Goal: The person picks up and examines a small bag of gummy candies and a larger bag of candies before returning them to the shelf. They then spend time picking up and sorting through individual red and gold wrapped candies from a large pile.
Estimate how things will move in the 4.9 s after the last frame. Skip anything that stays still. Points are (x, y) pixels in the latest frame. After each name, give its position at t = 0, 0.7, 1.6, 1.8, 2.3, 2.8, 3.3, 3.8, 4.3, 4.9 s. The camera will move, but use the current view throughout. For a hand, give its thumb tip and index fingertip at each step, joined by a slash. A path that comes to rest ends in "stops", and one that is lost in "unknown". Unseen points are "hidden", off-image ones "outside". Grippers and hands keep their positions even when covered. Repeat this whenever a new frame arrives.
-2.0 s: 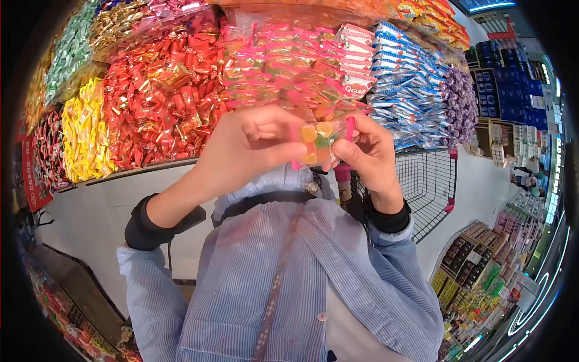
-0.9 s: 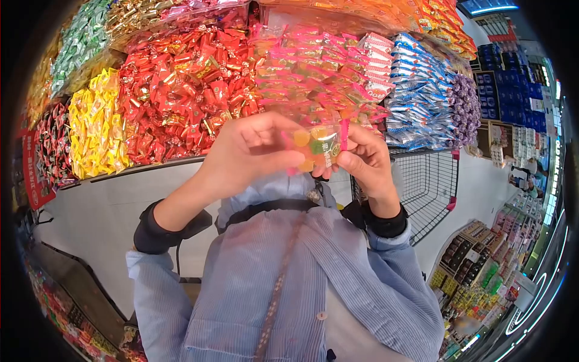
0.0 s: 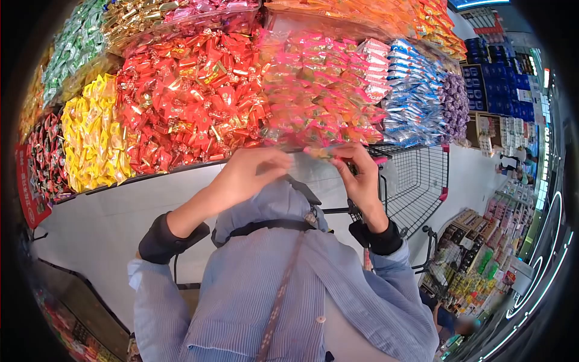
small clear gummy bag with pink edges: hidden hidden (341, 137) (348, 136) (360, 156) (362, 147) (359, 157) (311, 136) hidden hidden
left hand: (283, 172)/(289, 160) (288, 145)/(290, 139) (321, 141)/(326, 131) (333, 139)/(331, 131) (348, 156)/(347, 147) (353, 145)/(348, 129) (353, 144)/(351, 132) (310, 140)/(310, 126) (328, 155)/(334, 144) (324, 153)/(327, 143)
right hand: (334, 164)/(334, 154) (345, 139)/(345, 132) (364, 144)/(361, 131) (367, 144)/(361, 130) (378, 150)/(369, 143) (367, 159)/(374, 146) (370, 159)/(367, 153) (380, 133)/(375, 124) (376, 138)/(370, 132) (375, 138)/(369, 133)

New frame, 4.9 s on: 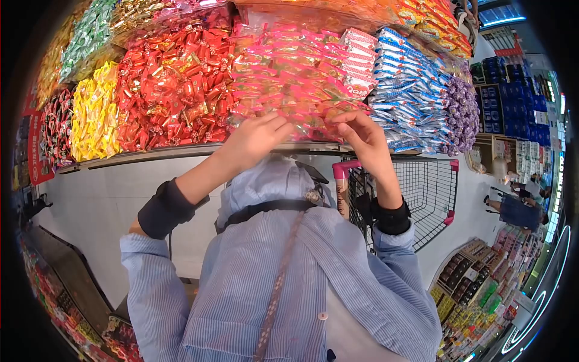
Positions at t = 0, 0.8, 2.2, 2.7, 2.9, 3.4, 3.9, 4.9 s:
small clear gummy bag with pink edges: hidden hidden hidden hidden (249, 116) (279, 155) (289, 147) (276, 140)
left hand: (279, 140)/(285, 130) (274, 136)/(277, 128) (227, 118)/(226, 111) (243, 135)/(242, 128) (241, 123)/(239, 119) (268, 122)/(270, 117) (282, 120)/(286, 116) (267, 104)/(275, 108)
right hand: (340, 126)/(334, 121) (334, 125)/(329, 120) (337, 123)/(331, 120) (333, 124)/(328, 121) (333, 125)/(328, 122) (293, 180)/(284, 158) (296, 165)/(289, 151) (282, 153)/(274, 147)

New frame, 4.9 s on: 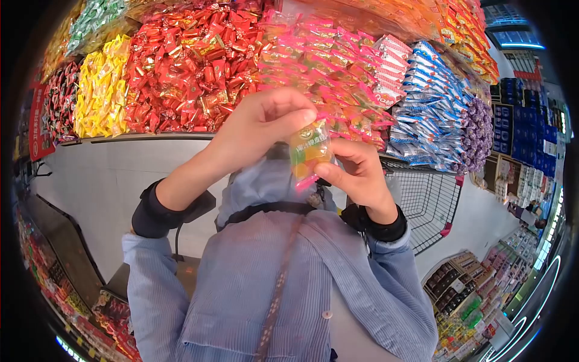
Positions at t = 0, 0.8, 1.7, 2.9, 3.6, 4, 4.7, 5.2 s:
small clear gummy bag with pink edges: (310, 154) (275, 119) (262, 127) hidden hidden hidden hidden hidden
small clear gummy bag with pink edges: hidden hidden hidden (250, 140) (240, 126) (259, 122) hidden hidden
left hand: (306, 113)/(312, 118) (261, 123)/(261, 112) (249, 106)/(248, 98) (231, 121)/(239, 110) (232, 132)/(233, 118) (249, 123)/(250, 114) (255, 121)/(263, 111) (259, 125)/(267, 116)
right hand: (315, 169)/(306, 160) (268, 124)/(273, 108) (272, 145)/(271, 137) (259, 162)/(261, 145) (279, 166)/(280, 157) (312, 158)/(309, 152) (329, 155)/(323, 149) (333, 134)/(327, 132)

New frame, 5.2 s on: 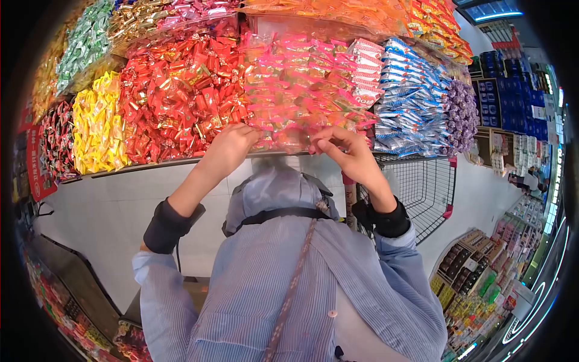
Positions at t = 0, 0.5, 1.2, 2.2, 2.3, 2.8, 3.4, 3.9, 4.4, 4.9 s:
white and pink QQ candy bag: hidden hidden hidden hidden hidden hidden (371, 60) (382, 52) (353, 86) (341, 90)
left hand: (253, 143)/(259, 133) (262, 85)/(262, 79) (296, 83)/(301, 78) (261, 113)/(253, 116) (266, 114)/(257, 117) (271, 123)/(262, 126) (277, 125)/(267, 127) (288, 114)/(285, 95) (340, 106)/(339, 86) (322, 131)/(336, 117)
right hand: (320, 142)/(314, 141) (342, 129)/(335, 126) (360, 125)/(352, 122) (383, 101)/(382, 98) (384, 87)/(384, 83) (370, 83)/(363, 79) (379, 67)/(378, 64) (402, 61)/(403, 56) (388, 74)/(385, 67) (377, 100)/(357, 75)

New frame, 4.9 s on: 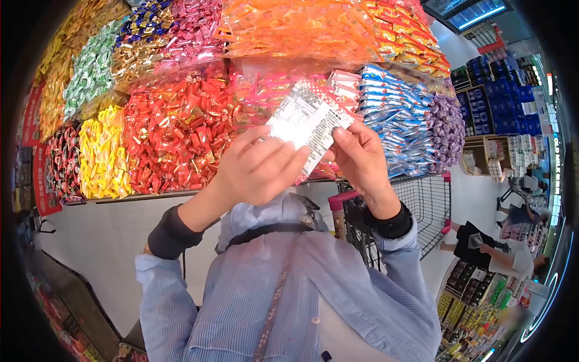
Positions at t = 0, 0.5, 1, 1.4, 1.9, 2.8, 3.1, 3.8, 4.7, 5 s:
white and pink QQ candy bag: (306, 126) (310, 130) (353, 87) (347, 84) (344, 87) hidden hidden hidden hidden hidden
left hand: (291, 164)/(301, 151) (283, 154)/(285, 138) (332, 112)/(335, 104) (340, 110)/(342, 104) (334, 121)/(336, 114) (303, 146)/(304, 120) (275, 151)/(275, 131) (222, 153)/(220, 134) (123, 153)/(121, 140) (124, 156)/(123, 143)
right hand: (338, 130)/(321, 110) (335, 145)/(341, 97) (374, 87)/(378, 81) (357, 93)/(358, 83) (337, 107)/(338, 106) (343, 142)/(338, 133) (338, 149)/(332, 141) (287, 154)/(282, 146) (187, 120)/(195, 106) (182, 116)/(189, 106)

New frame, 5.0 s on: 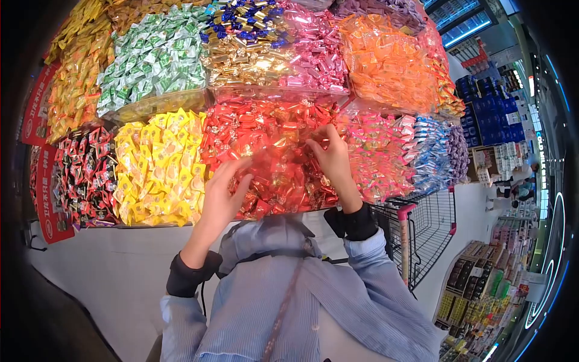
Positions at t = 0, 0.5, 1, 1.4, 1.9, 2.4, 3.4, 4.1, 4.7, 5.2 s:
gold wrapped candy: (314, 143) (315, 147) (294, 145) (199, 143) (209, 152) (229, 151) (205, 121) (221, 113) hidden hidden
gold wrapped candy: hidden hidden hidden (289, 137) (290, 123) (304, 131) (273, 153) (246, 107) (265, 102) hidden
left hand: (246, 176)/(248, 160) (291, 159)/(296, 142) (285, 157)/(287, 141) (201, 153)/(197, 143) (211, 166)/(206, 158) (233, 170)/(225, 160) (204, 127)/(197, 126) (221, 119)/(216, 115) (218, 119)/(214, 113) (321, 130)/(314, 115)
right hand: (310, 140)/(319, 132) (321, 152)/(319, 131) (296, 154)/(291, 136) (300, 139)/(299, 130) (295, 133)/(302, 123) (303, 144)/(308, 132) (276, 165)/(278, 154) (250, 116)/(254, 105) (273, 110)/(274, 105) (330, 161)/(329, 155)

